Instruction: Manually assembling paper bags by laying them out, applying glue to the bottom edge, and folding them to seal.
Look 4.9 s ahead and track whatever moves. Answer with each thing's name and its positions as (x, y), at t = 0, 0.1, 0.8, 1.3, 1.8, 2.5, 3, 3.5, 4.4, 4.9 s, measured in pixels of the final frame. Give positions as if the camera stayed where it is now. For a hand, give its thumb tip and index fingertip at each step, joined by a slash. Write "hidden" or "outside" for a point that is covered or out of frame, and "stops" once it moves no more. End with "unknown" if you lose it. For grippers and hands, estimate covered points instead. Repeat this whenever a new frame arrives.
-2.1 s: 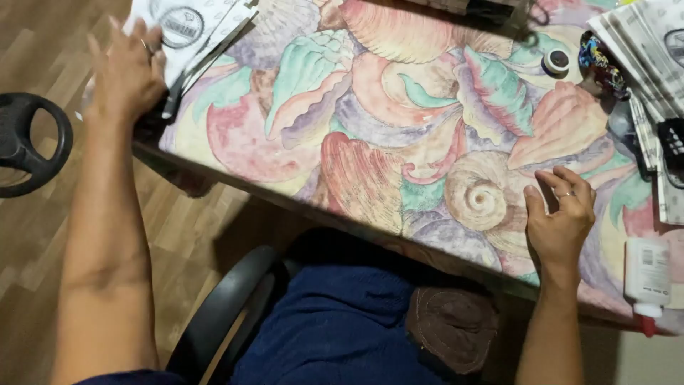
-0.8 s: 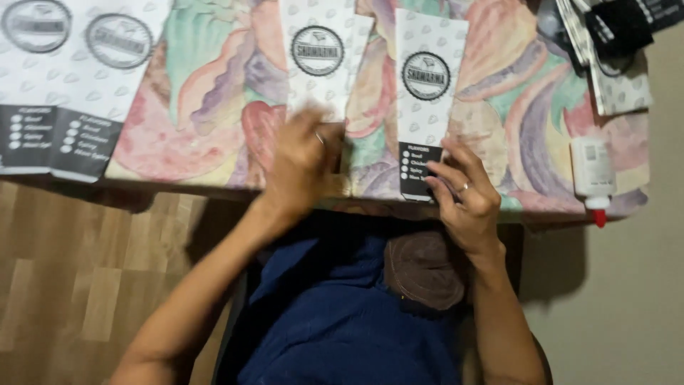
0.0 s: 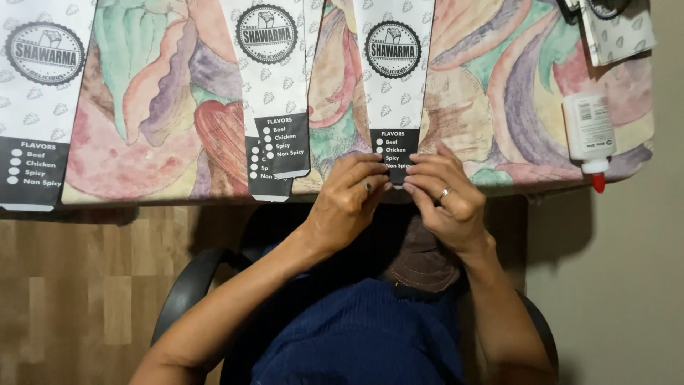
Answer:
shawarma paper bag: (393, 86) (395, 87) (400, 86) (513, 81) stops
shawarma paper bag: (273, 73) (273, 73) (273, 73) (356, 81) (387, 84) (383, 89) (383, 87) (457, 80) (464, 81) (465, 83)
shawarma paper bag: (256, 160) (256, 160) (256, 160) (256, 160) (256, 160) (256, 160) (256, 160) (256, 160) (256, 160) (273, 96)
left hand: (392, 181)/(389, 180) (389, 177)/(389, 179) (366, 177)/(375, 178) (364, 165)/(386, 142) (376, 188)/(382, 177) (381, 175)/(378, 174) (370, 179)/(381, 167) (449, 176)/(461, 150) (466, 177)/(475, 159) (258, 190)/(259, 181)
right hand: (401, 181)/(405, 180) (402, 177)/(411, 177) (399, 177)/(393, 158) (506, 166)/(501, 149) (393, 189)/(398, 178) (394, 175)/(401, 175) (412, 175)/(409, 169) (515, 163)/(521, 150) (509, 166)/(524, 155) (439, 178)/(441, 185)

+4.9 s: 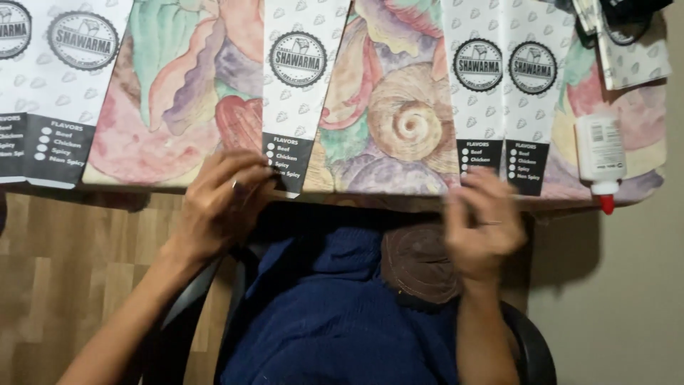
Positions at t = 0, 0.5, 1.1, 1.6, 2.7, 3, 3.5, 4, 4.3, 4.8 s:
shawarma paper bag: (295, 94) (327, 90) (350, 91) (354, 91) (418, 94) (434, 95) stops
shawarma paper bag: hidden hidden hidden hidden hidden hidden hidden (81, 73) (116, 76) (337, 95)
shawarma paper bag: hidden hidden hidden hidden hidden hidden hidden outside (42, 76) (276, 80)
left hand: (273, 183)/(275, 174) (327, 192)/(330, 177) (340, 179)/(340, 179) (336, 178)/(343, 171) (442, 185)/(452, 155) (434, 188)/(438, 152) (436, 184)/(446, 143) (101, 90)/(57, 58) (116, 122)/(75, 75) (321, 136)/(301, 90)
right hand: (450, 185)/(452, 192) (328, 194)/(333, 171) (350, 182)/(358, 183) (361, 178)/(361, 175) (475, 181)/(485, 159) (475, 180)/(484, 158) (474, 182)/(484, 161) (485, 180)/(490, 169) (466, 171)/(468, 161) (323, 189)/(317, 168)

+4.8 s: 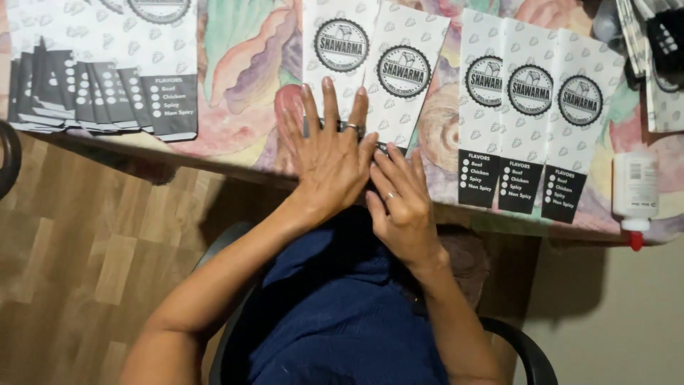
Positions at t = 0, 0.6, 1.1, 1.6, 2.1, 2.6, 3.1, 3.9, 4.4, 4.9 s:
shawarma paper bag: (399, 98) (429, 94) (428, 97) (428, 100) (428, 99) (444, 100) stops
shawarma paper bag: (338, 77) (333, 86) (333, 86) (333, 86) (333, 86) (333, 86) (333, 86) (398, 96) stops
left hand: (373, 136)/(362, 89) (402, 195)/(405, 175) (403, 191)/(402, 182) (401, 179)/(399, 179) (394, 182)/(408, 167) (418, 187)/(435, 171) (412, 181)/(427, 165) (401, 158)/(410, 128) (383, 190)/(382, 177) (382, 182)/(380, 179)
right hand: (369, 187)/(369, 165) (400, 190)/(412, 174) (410, 194)/(414, 187) (414, 182)/(421, 183) (450, 187)/(445, 175) (466, 190)/(478, 173) (464, 191)/(481, 172) (427, 190)/(432, 170) (411, 192)/(416, 177) (392, 186)/(396, 182)

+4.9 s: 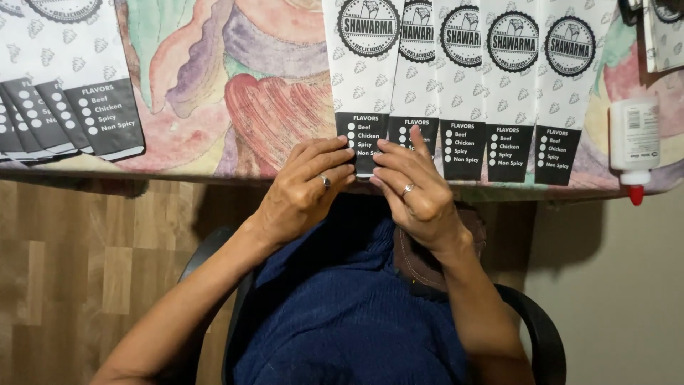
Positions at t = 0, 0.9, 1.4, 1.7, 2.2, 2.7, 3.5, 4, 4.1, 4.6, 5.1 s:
shawarma paper bag: hidden (78, 48) (288, 59) (313, 67) (308, 69) (306, 69) (306, 64) (312, 65) stops
shawarma paper bag: hidden hidden hidden hidden hidden hidden (51, 54) (254, 57) (255, 57) (245, 61) (240, 67)
left hand: (356, 174)/(354, 170) (208, 131)/(213, 112) (283, 142)/(284, 106) (333, 142)/(322, 107) (317, 184)/(311, 172) (306, 176)/(303, 169) (124, 109)/(111, 92) (289, 150)/(270, 105) (296, 153)/(273, 106) (255, 182)/(248, 157) (243, 172)/(243, 164)
right hand: (368, 176)/(372, 171) (373, 169)/(370, 166) (376, 172)/(363, 159) (376, 172)/(362, 157) (318, 189)/(322, 174) (314, 178)/(320, 172) (328, 168)/(309, 160) (322, 171)/(306, 155) (322, 170)/(307, 154) (276, 178)/(271, 164) (257, 172)/(263, 168)

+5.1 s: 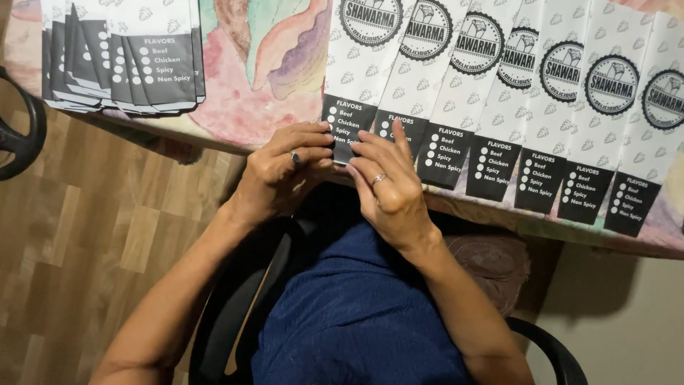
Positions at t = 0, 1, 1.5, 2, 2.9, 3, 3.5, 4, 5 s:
shawarma paper bag: hidden (222, 33) (298, 49) (313, 55) (312, 54) (312, 54) (307, 56) stops
shawarma paper bag: hidden hidden (148, 31) (265, 43) (253, 43) (253, 44) (253, 44) (231, 45) (231, 43)
left hand: (334, 161)/(334, 153) (273, 114)/(236, 66) (283, 136)/(298, 99) (249, 111)/(246, 80) (300, 139)/(296, 87) (301, 137)/(297, 86) (247, 121)/(258, 87) (285, 162)/(282, 139) (233, 128)/(239, 102)
right hand: (344, 164)/(351, 161) (356, 160)/(345, 151) (355, 161)/(344, 150) (357, 162)/(345, 150) (363, 164)/(346, 149) (362, 162)/(346, 148) (296, 162)/(294, 147) (293, 158)/(294, 148) (306, 148)/(295, 139)

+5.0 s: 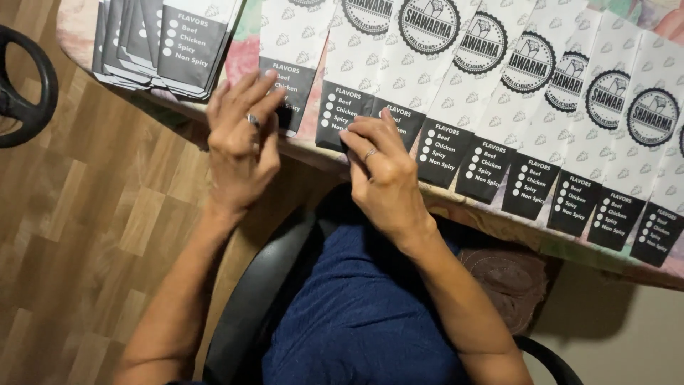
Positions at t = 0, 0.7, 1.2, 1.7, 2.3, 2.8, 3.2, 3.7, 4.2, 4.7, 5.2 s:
stack of shawarma paper bags: (165, 28) (165, 28) (165, 28) (165, 28) (164, 19) (140, 14) (135, 11) (126, 31) stops
left hand: (280, 120)/(292, 95) (273, 119)/(273, 102) (269, 124)/(269, 120) (262, 112)/(268, 111) (230, 39)/outside (162, 17)/(125, 24) outside/(121, 31) (230, 80)/(238, 49) (212, 95)/(213, 86) (208, 107)/(205, 97) (208, 103)/(205, 100)
right hand: (349, 148)/(342, 137) (332, 141)/(329, 132) (276, 135)/(287, 128) (292, 130)/(297, 126) (295, 127)/(295, 126) (294, 129)/(296, 128) (294, 129)/(295, 128) (303, 128)/(285, 115) (285, 129)/(264, 112) (222, 109)/(231, 114) (239, 114)/(231, 116)

